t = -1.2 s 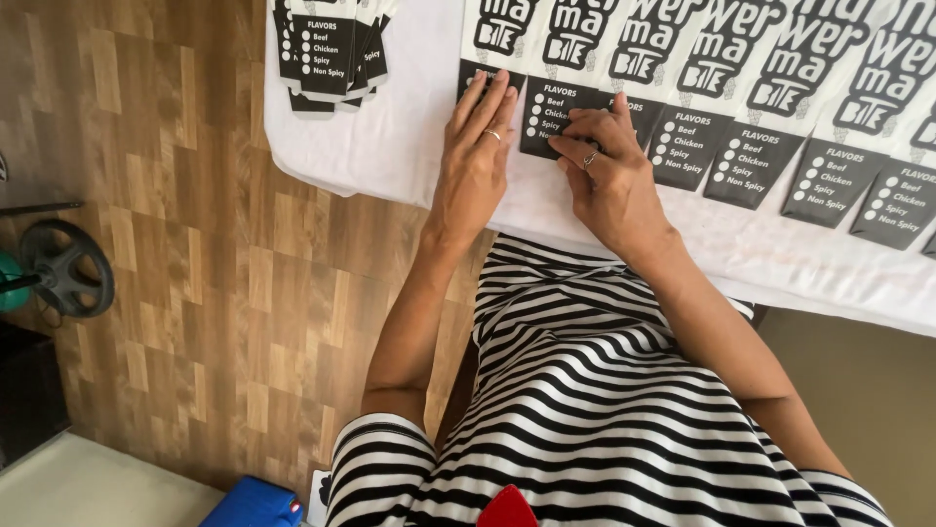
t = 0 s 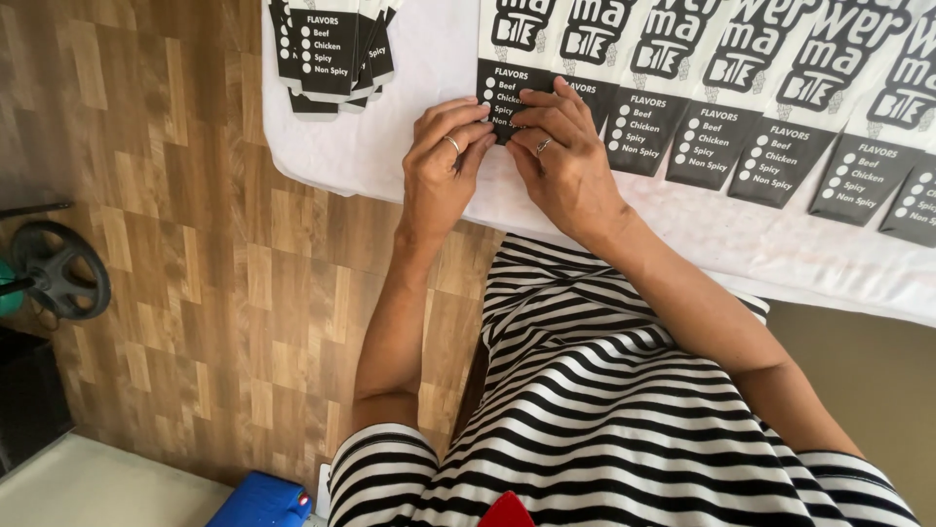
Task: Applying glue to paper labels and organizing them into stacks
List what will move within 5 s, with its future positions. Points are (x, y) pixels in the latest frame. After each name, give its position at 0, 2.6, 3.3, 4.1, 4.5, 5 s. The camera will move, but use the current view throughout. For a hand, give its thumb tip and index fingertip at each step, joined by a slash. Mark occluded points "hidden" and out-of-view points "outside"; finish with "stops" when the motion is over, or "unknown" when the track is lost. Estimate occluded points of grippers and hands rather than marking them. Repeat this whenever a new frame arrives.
black-and-white shawarma paper label: (521, 29) outside stops
left hand: (492, 130)/(492, 125) outside outside (430, 52)/(431, 3) (465, 46)/outside (423, 126)/(428, 99)
right hand: (507, 137)/(516, 142) (516, 139)/(515, 139) (519, 140)/(517, 137) (520, 144)/(509, 139) (518, 138)/(506, 133) (449, 141)/(450, 123)

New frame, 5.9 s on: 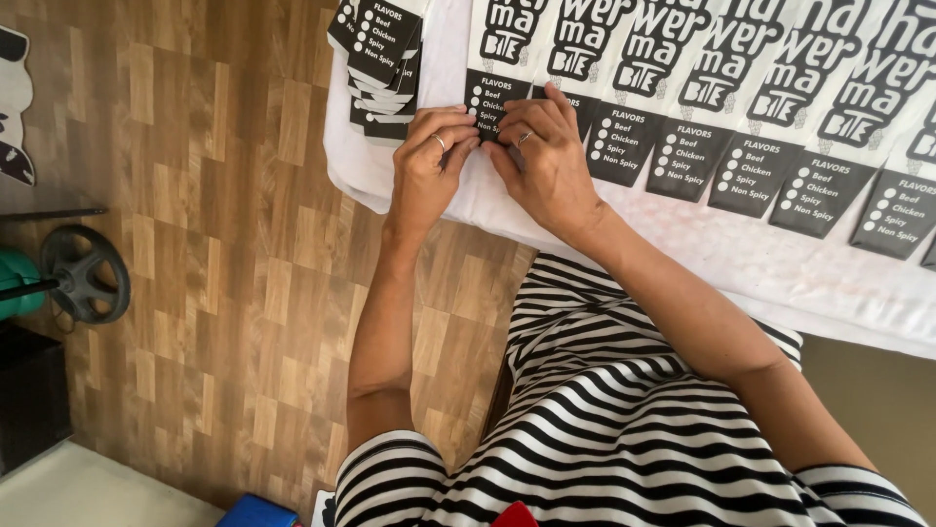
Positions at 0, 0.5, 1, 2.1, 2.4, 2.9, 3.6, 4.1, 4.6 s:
black-and-white shawarma paper label: (507, 25) (511, 19) (509, 3) stops
left hand: (474, 133)/(477, 134) (470, 128)/(475, 118) (466, 132)/(482, 123) outside outside outside outside outside outside
right hand: (487, 139)/(503, 143) (509, 143)/(503, 142) (535, 147)/(532, 134) outside outside outside outside outside outside

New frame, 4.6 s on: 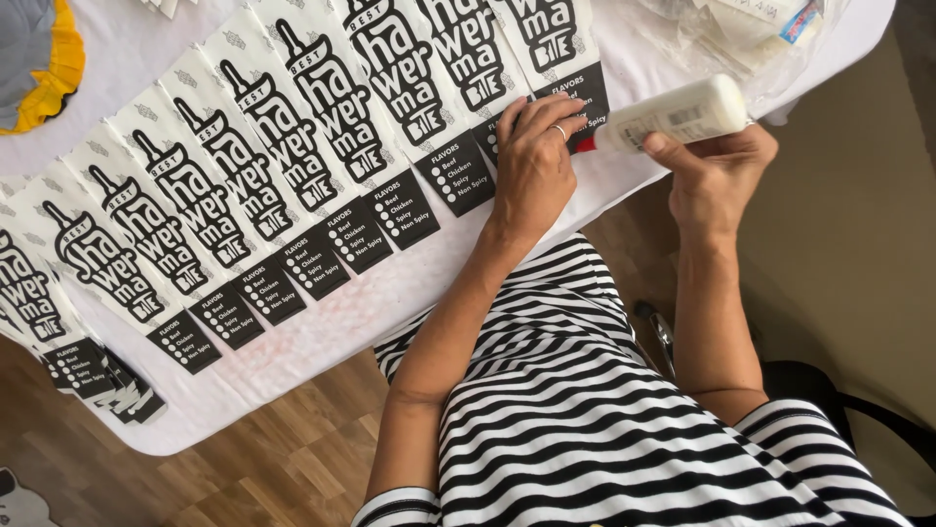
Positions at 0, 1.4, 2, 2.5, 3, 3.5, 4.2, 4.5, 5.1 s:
white glue bottle with red tip: (671, 117) (625, 134) (601, 142) (576, 152) (514, 179) (547, 160) (523, 170) (468, 197) (502, 181)
left hand: (557, 134)/(587, 124) (534, 182)/(520, 147) (498, 157)/(518, 149) (469, 197)/(460, 180) (485, 222)/(462, 186) (469, 198)/(463, 186) (412, 223)/(405, 210) (429, 254)/(405, 220) (424, 234)/(409, 217)
right hand: (645, 136)/(673, 134) (603, 151)/(628, 138) (587, 158)/(610, 143) (573, 167)/(593, 147) (506, 203)/(528, 163) (539, 179)/(562, 146) (527, 182)/(543, 159) (474, 216)/(487, 180) (508, 197)/(523, 162)

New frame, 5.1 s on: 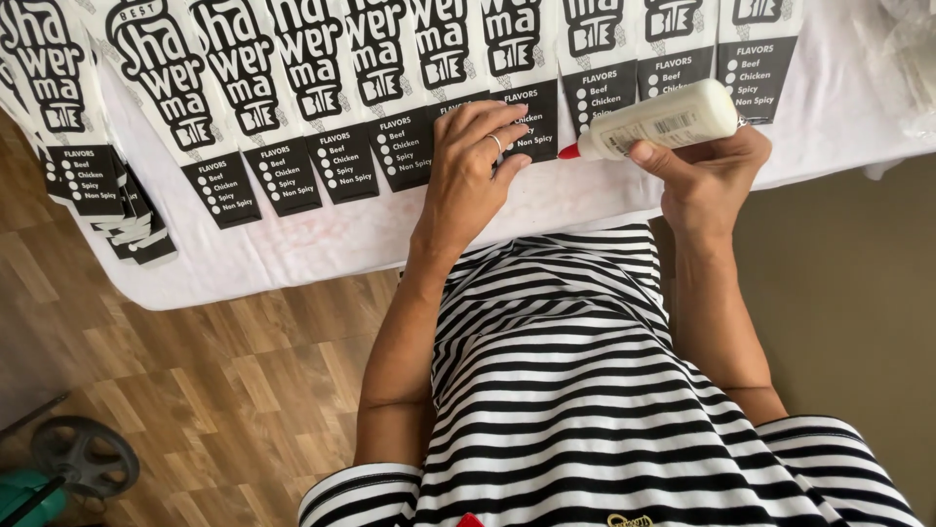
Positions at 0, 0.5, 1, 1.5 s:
white glue bottle with red tip: (658, 123) (622, 127) (577, 122) (511, 137)
left hand: (531, 158)/(527, 132) (507, 137)/(526, 134) (465, 170)/(461, 141) (474, 185)/(458, 137)
right hand: (633, 149)/(665, 117) (596, 154)/(625, 123) (558, 149)/(579, 132) (495, 162)/(514, 141)

